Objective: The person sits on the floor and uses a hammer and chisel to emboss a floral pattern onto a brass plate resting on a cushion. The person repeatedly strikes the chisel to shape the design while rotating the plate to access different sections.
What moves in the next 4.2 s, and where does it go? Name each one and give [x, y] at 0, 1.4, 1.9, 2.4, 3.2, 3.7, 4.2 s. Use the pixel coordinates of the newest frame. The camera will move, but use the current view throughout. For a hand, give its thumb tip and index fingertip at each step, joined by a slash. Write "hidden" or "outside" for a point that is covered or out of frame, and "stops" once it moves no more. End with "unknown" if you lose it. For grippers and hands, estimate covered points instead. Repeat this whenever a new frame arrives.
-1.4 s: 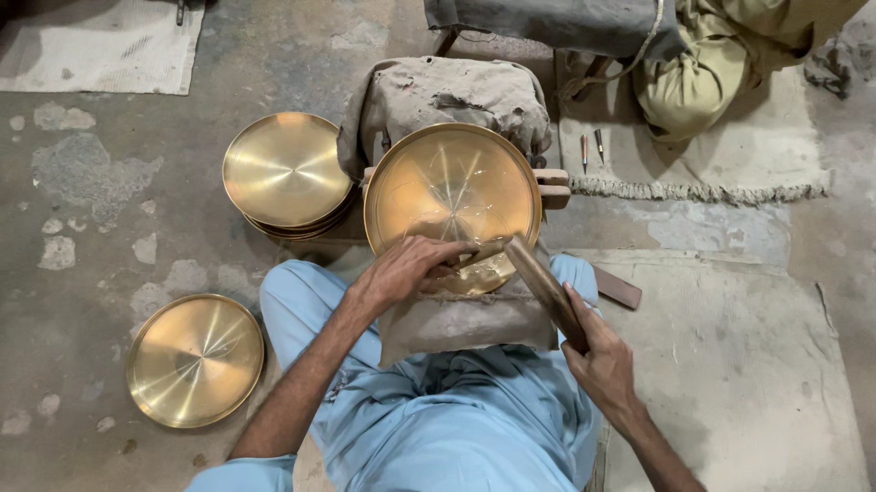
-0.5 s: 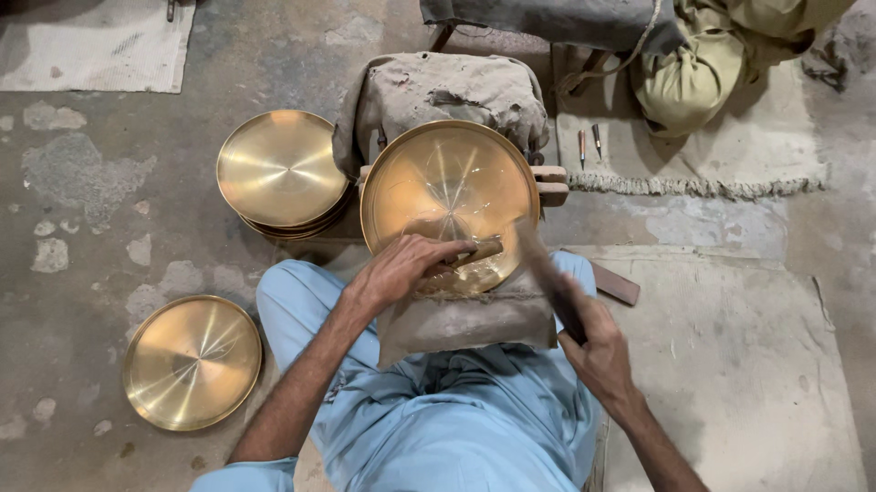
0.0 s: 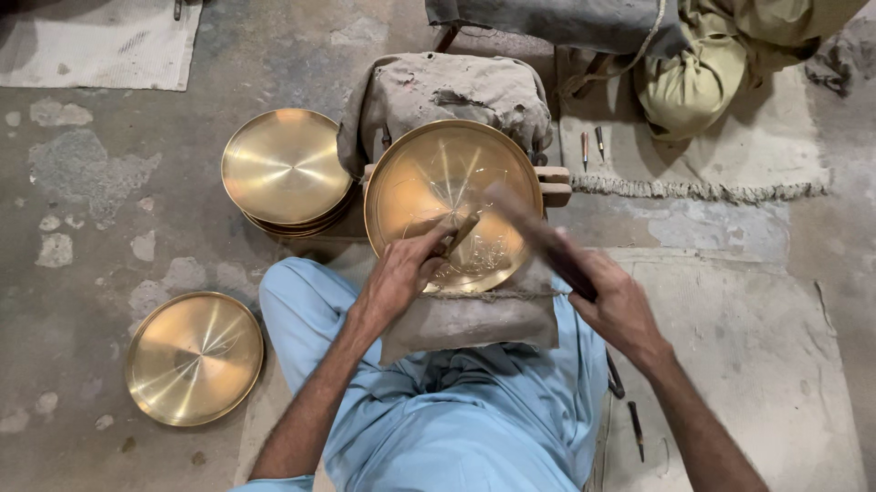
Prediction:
wooden mallet stick: [545, 243] [554, 148] [584, 223] [583, 236] [608, 262] [589, 265] [575, 289]
small chisel: [460, 234] [420, 214] [485, 226] [495, 229] [501, 239] [498, 240] [505, 251]
left hand: [443, 266]/[452, 223] [434, 246]/[416, 203] [479, 253]/[485, 216] [480, 254]/[493, 218] [483, 260]/[508, 224] [479, 262]/[503, 227] [472, 262]/[506, 237]
right hand: [573, 285]/[577, 223] [536, 196]/[554, 176] [515, 284]/[526, 277] [594, 287]/[614, 236] [607, 302]/[627, 245] [609, 308]/[614, 254] [595, 328]/[614, 278]

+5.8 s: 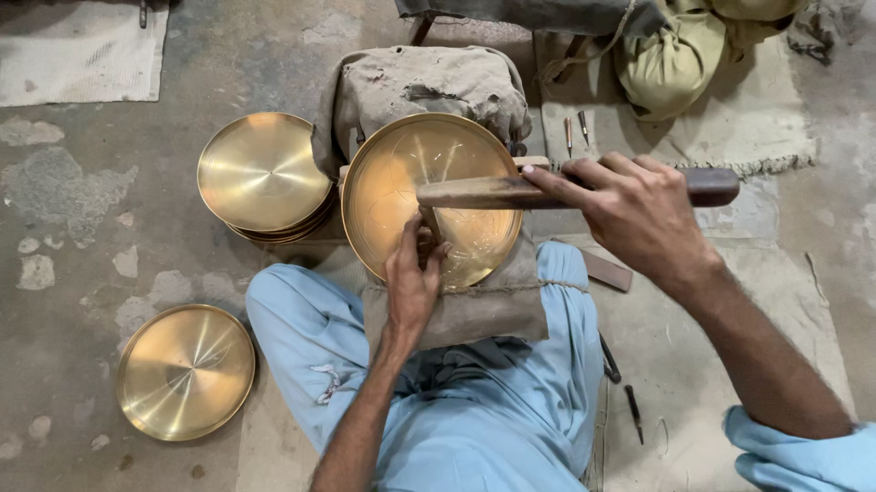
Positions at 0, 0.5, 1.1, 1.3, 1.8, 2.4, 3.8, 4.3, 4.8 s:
wooden mallet stick: [568, 190] [551, 186] [509, 183] [499, 183] [522, 176] [556, 236] [571, 242] [579, 254] [552, 186]
small chisel: [431, 225] [420, 235] [416, 240] [417, 238] [431, 223] [476, 230] [474, 231] [482, 246] [440, 228]
left hand: [443, 247]/[427, 214] [442, 247]/[417, 228] [443, 246]/[419, 239] [444, 247]/[419, 237] [451, 242]/[430, 216] [459, 253]/[477, 219] [455, 256]/[469, 220] [448, 260]/[478, 231] [442, 252]/[436, 213]
right hand: [579, 192]/[537, 156] [545, 189]/[494, 164] [534, 186]/[478, 160] [521, 189]/[471, 157] [570, 202]/[528, 152] [581, 279]/[580, 222] [586, 280]/[598, 224] [573, 296]/[587, 240] [569, 233]/[572, 172]

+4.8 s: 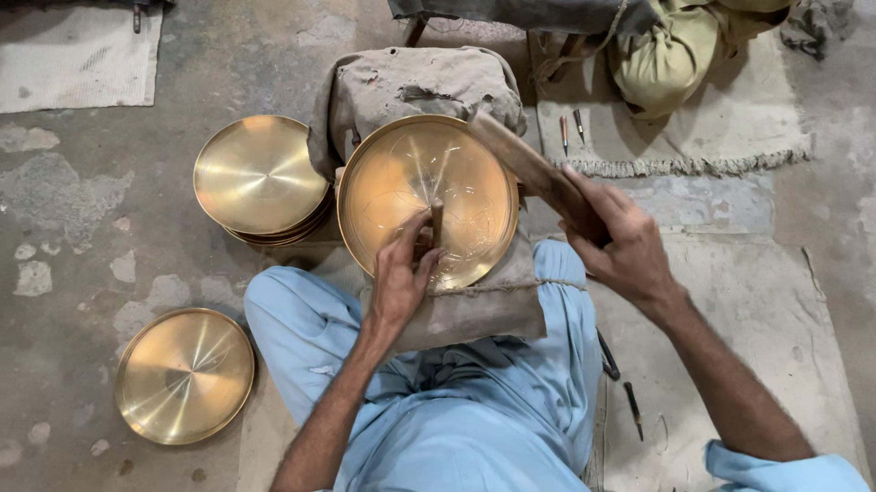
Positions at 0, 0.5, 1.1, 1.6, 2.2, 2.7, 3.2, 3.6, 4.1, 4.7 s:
wooden mallet stick: [547, 184] [506, 189] [546, 203] [556, 240] [564, 269] [553, 282] [565, 264] [574, 255] [558, 267] [563, 251]
small chisel: [437, 228] [404, 249] [410, 245] [476, 232] [482, 243] [486, 252] [476, 239] [480, 243] [478, 244] [470, 238]
left hand: [440, 252]/[433, 213] [431, 254]/[404, 238] [437, 254]/[414, 239] [454, 258]/[470, 220] [455, 263]/[478, 228] [458, 272]/[482, 242] [452, 265]/[475, 222] [449, 263]/[474, 229] [447, 266]/[473, 230] [447, 266]/[465, 223]
right hand: [566, 232]/[568, 170] [516, 191]/[463, 159] [547, 202]/[491, 171] [577, 271]/[558, 217] [584, 298]/[588, 246] [571, 320]/[583, 276] [574, 309]/[589, 258] [580, 304]/[581, 246] [576, 305]/[579, 253] [576, 286]/[584, 233]

